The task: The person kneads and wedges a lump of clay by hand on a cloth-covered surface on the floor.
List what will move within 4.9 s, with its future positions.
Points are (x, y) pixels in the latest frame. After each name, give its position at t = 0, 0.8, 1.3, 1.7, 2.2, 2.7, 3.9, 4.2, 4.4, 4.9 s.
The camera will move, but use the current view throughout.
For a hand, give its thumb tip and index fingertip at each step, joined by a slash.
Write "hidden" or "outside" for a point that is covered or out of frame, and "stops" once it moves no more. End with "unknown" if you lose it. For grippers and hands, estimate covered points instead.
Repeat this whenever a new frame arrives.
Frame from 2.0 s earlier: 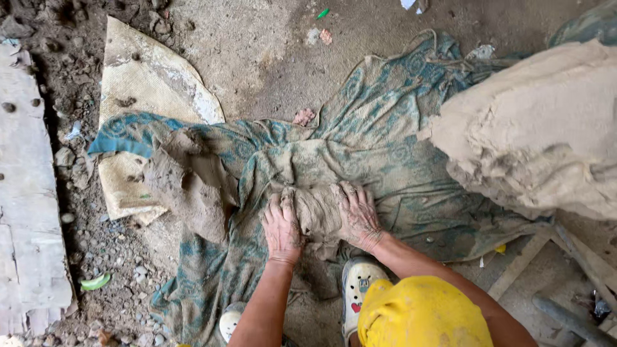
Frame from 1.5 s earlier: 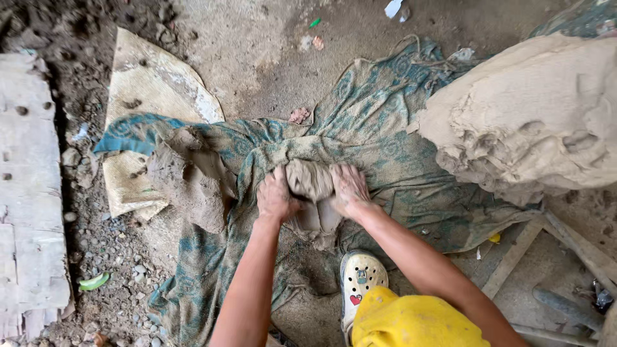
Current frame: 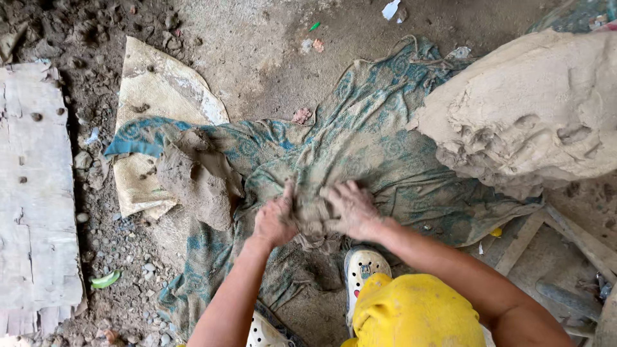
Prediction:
gray folded clay lump: (311, 210) (317, 196) (319, 199) (315, 195) (321, 195) (317, 195) (309, 172) (325, 13) (438, 72) (525, 116)
left hand: (292, 221)/(289, 171) (289, 184)/(285, 152) (299, 197)/(285, 153) (320, 227)/(289, 179) (282, 196)/(280, 177) (307, 212)/(279, 180) (287, 199)/(281, 163) (250, 96)/(172, 0) outside (487, 153)/(476, 108)
right hand: (322, 231)/(327, 196) (314, 220)/(313, 174) (315, 223)/(307, 184) (325, 182)/(315, 152) (331, 238)/(349, 173) (346, 188)/(349, 162) (353, 138)/(353, 126) (492, 32)/outside outside (605, 124)/(607, 114)

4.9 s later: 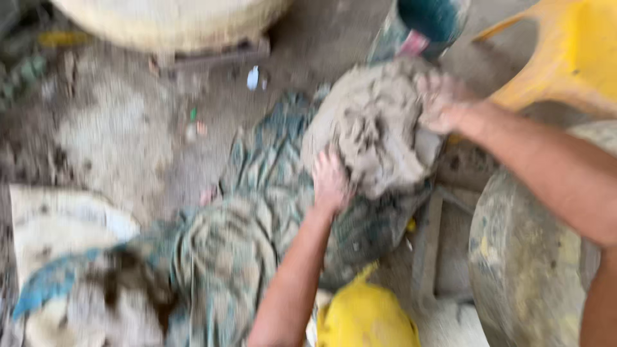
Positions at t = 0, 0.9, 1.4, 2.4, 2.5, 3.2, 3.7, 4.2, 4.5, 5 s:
gray folded clay lump: (384, 130) (346, 147) stops
gray-brown clay lump: (116, 304) (116, 304) (116, 280) (131, 263) (140, 250) (107, 257) (232, 271) (227, 265) (244, 260) (237, 262)
left hand: (358, 176)/(333, 144) (19, 304)/(15, 306) (56, 288)/(57, 283) (42, 340)/(27, 343) outside/(29, 342) (49, 323)/(6, 341) (94, 281)/(54, 266) (221, 292)/(202, 256) (204, 257)/(202, 245) (222, 264)/(201, 232)
right hand: (451, 109)/(452, 99) (128, 344)/(99, 298) (141, 311)/(125, 273) (143, 279)/(120, 226) (136, 266)/(141, 224) (108, 283)/(72, 215) (232, 276)/(226, 238) (254, 289)/(241, 238) (253, 251)/(239, 222) (263, 298)/(246, 231)

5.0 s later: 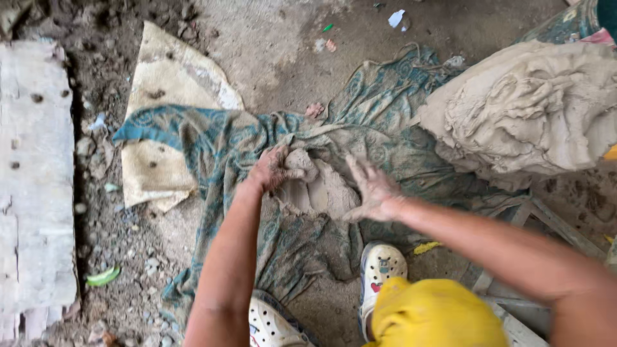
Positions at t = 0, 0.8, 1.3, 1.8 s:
left hand: (302, 180)/(289, 144) (307, 153)/(286, 145) (304, 153)/(283, 152) (301, 154)/(282, 152)
right hand: (341, 222)/(349, 156) (333, 187)/(348, 156) (301, 187)/(298, 180) (327, 171)/(332, 165)

